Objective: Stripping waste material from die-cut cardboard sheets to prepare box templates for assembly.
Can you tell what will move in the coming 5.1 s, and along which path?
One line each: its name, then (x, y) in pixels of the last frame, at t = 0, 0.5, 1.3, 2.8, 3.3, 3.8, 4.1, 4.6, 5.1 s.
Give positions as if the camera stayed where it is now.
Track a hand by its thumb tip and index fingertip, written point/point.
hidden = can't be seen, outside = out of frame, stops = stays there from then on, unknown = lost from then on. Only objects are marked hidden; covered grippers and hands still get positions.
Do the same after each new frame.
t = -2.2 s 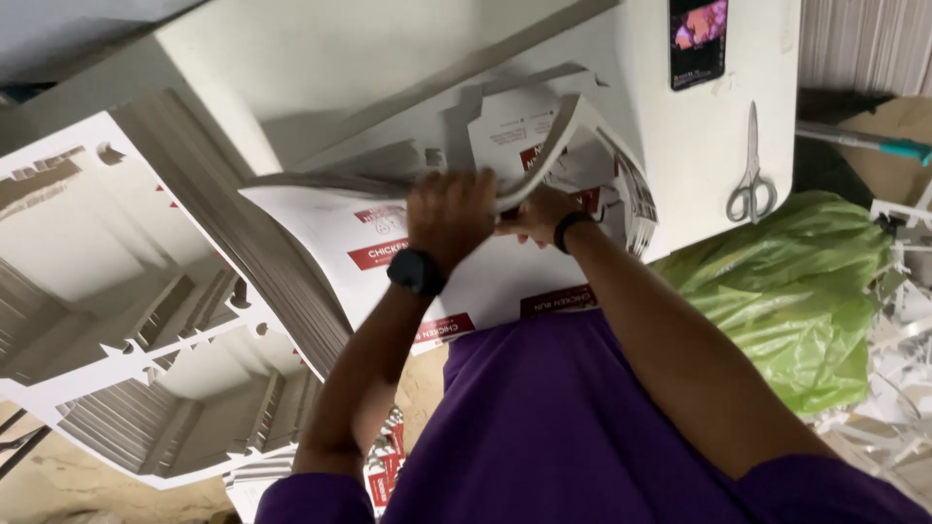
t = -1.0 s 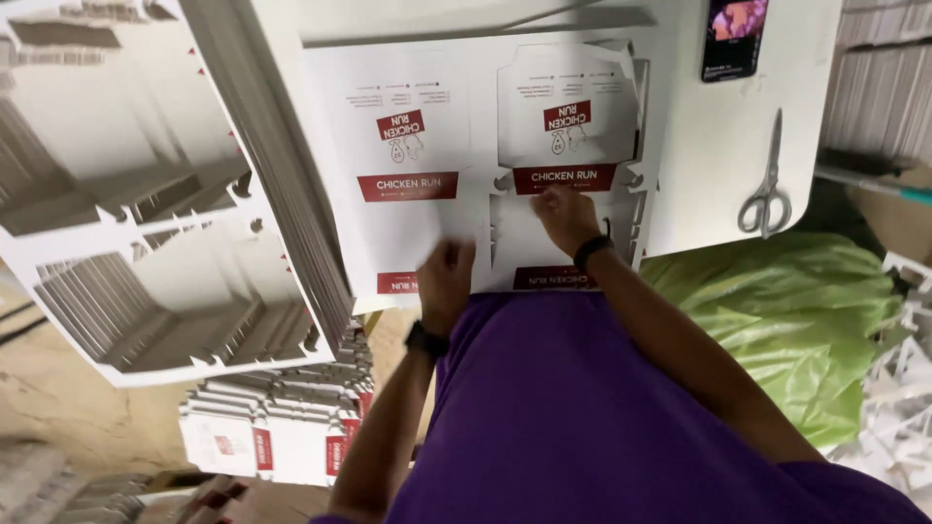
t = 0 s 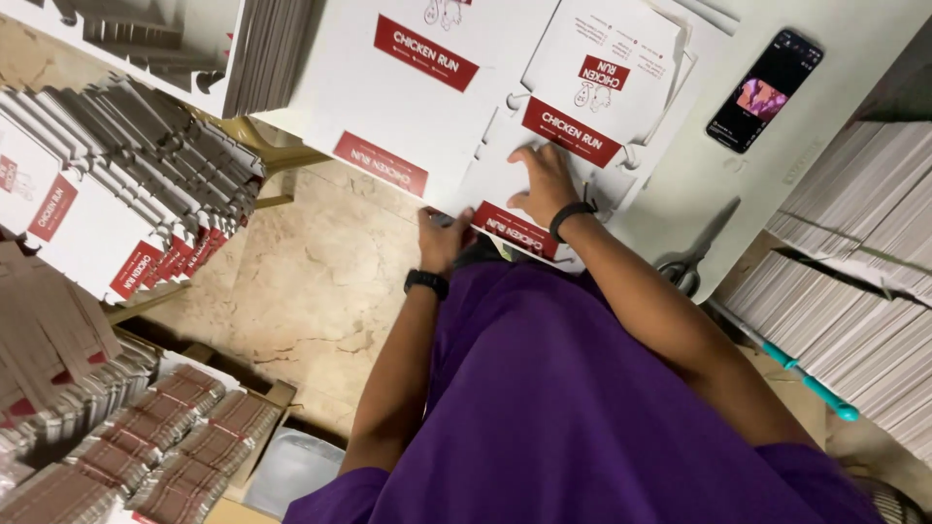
left hand: (469, 207)/(443, 212) (442, 185)/(442, 197) (485, 205)/(467, 208) (450, 188)/(456, 223) (454, 186)/(458, 229) (445, 196)/(446, 221) (448, 197)/(440, 227) (559, 187)/(554, 184) (595, 202)/(571, 216)
right hand: (507, 205)/(512, 164) (471, 194)/(493, 215) (463, 201)/(495, 220) (462, 210)/(496, 226) (491, 210)/(507, 217) (609, 179)/(629, 143) (633, 171)/(646, 137) (635, 157)/(645, 125) (631, 151)/(644, 110)

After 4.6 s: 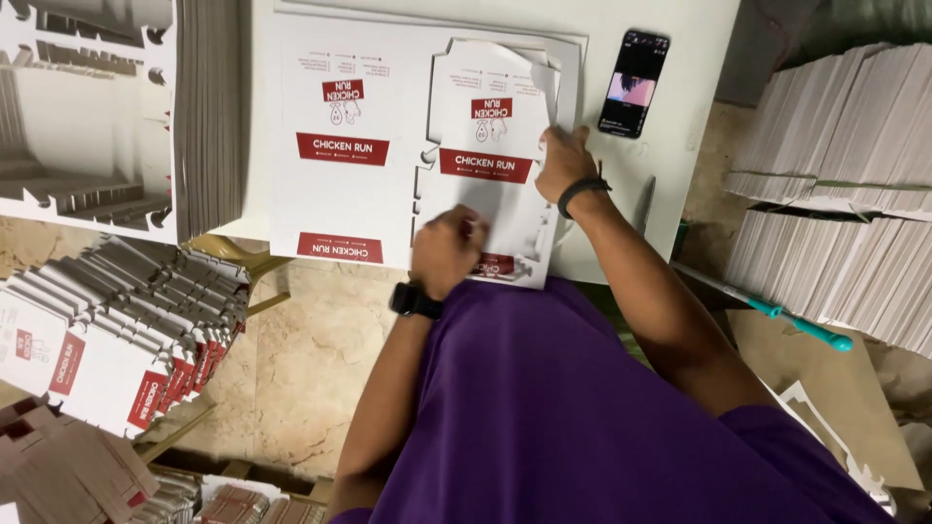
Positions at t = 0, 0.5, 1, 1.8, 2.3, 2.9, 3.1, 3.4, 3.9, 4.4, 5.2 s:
white Chicken Run box template: (485, 166) (481, 168) (487, 166) (487, 166) (487, 166) (487, 166) (487, 166) (487, 166) (487, 166) (488, 164) (589, 169)
left hand: (484, 221)/(478, 220) (524, 224)/(513, 241) (537, 137)/(505, 131) (479, 150)/(475, 127) (387, 141)/(388, 124) (455, 159)/(449, 138) (457, 168)/(446, 139) (438, 158)/(440, 130) (441, 135)/(444, 115) (344, 105)/(354, 110) (456, 137)/(451, 134)
right hand: (545, 177)/(543, 149) (529, 175)/(525, 140) (518, 181)/(523, 93) (540, 230)/(556, 223) (540, 259)/(545, 241) (444, 254)/(446, 198) (438, 258)/(433, 203) (437, 262)/(442, 221) (416, 287)/(437, 250) (484, 269)/(482, 270) (619, 278)/(634, 274)

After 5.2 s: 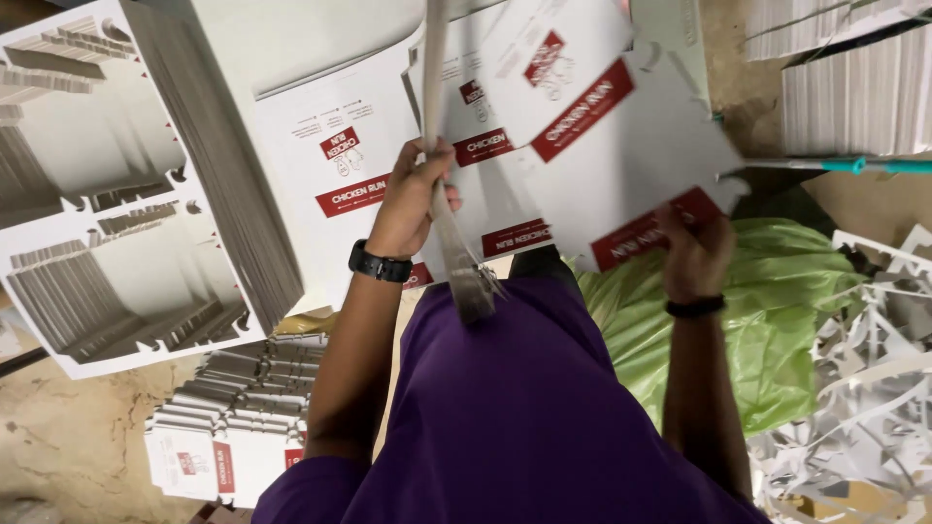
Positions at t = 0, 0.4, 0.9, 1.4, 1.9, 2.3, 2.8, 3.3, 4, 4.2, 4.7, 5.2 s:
white Chicken Run box template: (590, 114) (918, 110) (665, 97) (282, 418) outside (234, 446) (219, 473) stops
left hand: (451, 147)/(446, 145) (582, 104)/(549, 113) (602, 158)/(584, 139) (319, 484)/(297, 512) outside (221, 489)/(225, 490) (231, 484)/(212, 491) (358, 335)/(332, 318) (358, 317)/(328, 292) (348, 303)/(313, 279) (416, 220)/(385, 125) (421, 217)/(388, 132)
right hand: (665, 205)/(680, 195) (928, 279)/outside (772, 214)/(761, 242) (529, 271)/(502, 257) (474, 276)/(473, 270) (461, 365)/(463, 355) (488, 391)/(492, 378) (552, 312)/(555, 301) (596, 244)/(581, 216) (598, 246)/(579, 205) (413, 142)/(427, 130) (390, 136)/(411, 135)

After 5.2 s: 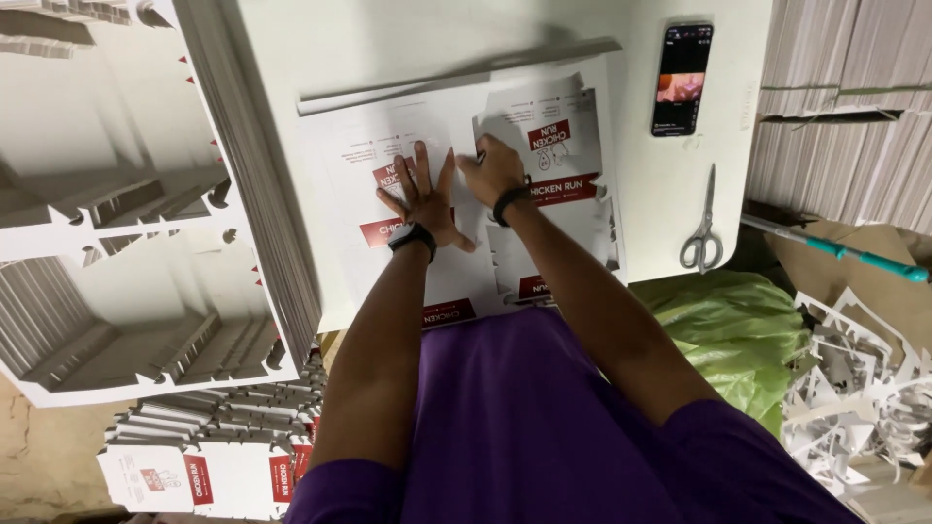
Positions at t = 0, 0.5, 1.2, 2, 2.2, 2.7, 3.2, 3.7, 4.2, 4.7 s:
stack of die-cut Chicken Run cardboard sheets: (478, 196) (479, 199) (477, 196) (462, 208) (467, 205) (495, 206) (484, 207) (482, 202) (475, 208) (458, 205)
left hand: (471, 250)/(447, 156) (480, 251)/(451, 164) (472, 248)/(463, 162) (355, 168)/(309, 156) (345, 151)/(320, 137) (352, 154)/(334, 146) (355, 162)/(345, 169) (352, 178)/(344, 166) (349, 206)/(340, 191) (331, 218)/(362, 237)
right hand: (453, 163)/(471, 163) (444, 154)/(469, 171) (490, 141)/(478, 188) (441, 174)/(434, 181) (468, 169)/(455, 179) (460, 151)/(467, 148) (352, 179)/(374, 203) (367, 187)/(382, 205) (378, 253)/(404, 255) (371, 254)/(405, 265)

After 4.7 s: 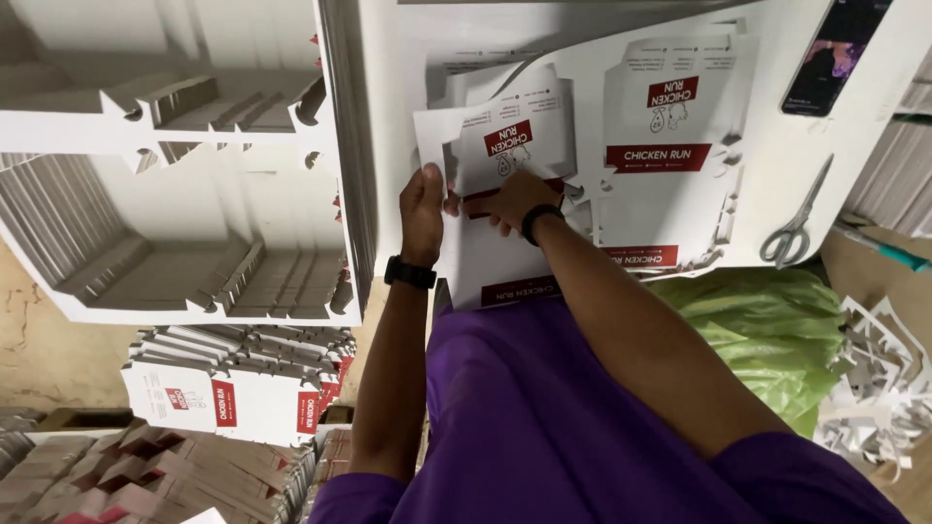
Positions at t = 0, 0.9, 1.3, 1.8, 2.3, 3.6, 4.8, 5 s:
left hand: (432, 161)/(457, 187) (430, 217)/(442, 228) (466, 267)/(442, 265) (463, 252)/(441, 254) (471, 275)/(454, 275) (523, 282)/(507, 290) (491, 296)/(481, 301) (489, 296)/(479, 298)
right hand: (461, 206)/(494, 223) (470, 208)/(495, 214) (487, 211)/(501, 214) (493, 287)/(511, 280) (497, 279)/(519, 287) (530, 303)/(547, 297) (478, 297)/(511, 299) (476, 303)/(508, 301)

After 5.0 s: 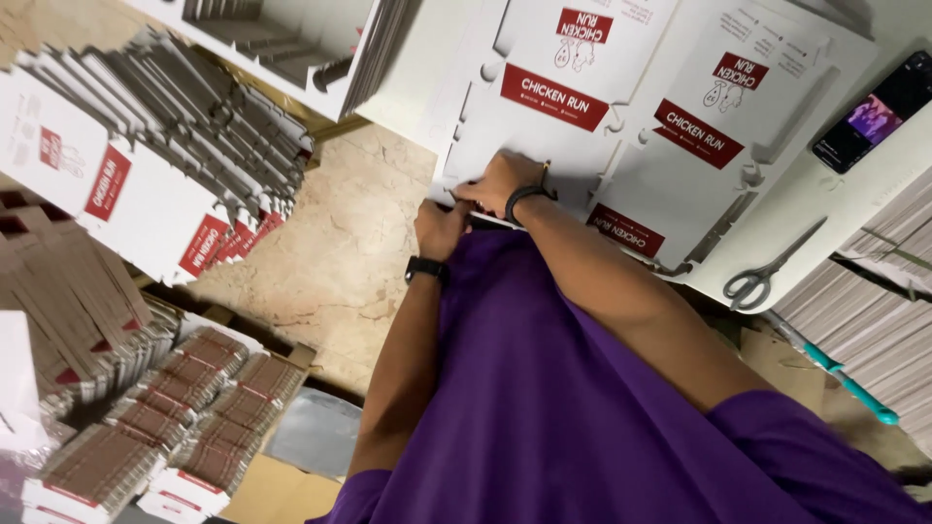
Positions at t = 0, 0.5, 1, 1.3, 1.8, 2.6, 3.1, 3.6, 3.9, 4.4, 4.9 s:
left hand: (465, 206)/(452, 207) (458, 204)/(445, 205) (463, 168)/(439, 169) (472, 143)/(451, 138) (464, 142)/(446, 148) (465, 159)/(440, 174) (459, 176)/(443, 179) (472, 174)/(438, 190) (466, 151)/(429, 164) (550, 220)/(617, 139) (533, 208)/(601, 132)
right hand: (456, 192)/(488, 207) (461, 188)/(490, 204) (460, 177)/(491, 205) (465, 140)/(494, 185) (496, 134)/(515, 151) (491, 153)/(511, 165) (493, 150)/(516, 166) (476, 175)/(493, 176) (572, 196)/(564, 205) (599, 228)/(554, 216) (579, 224)/(540, 230)

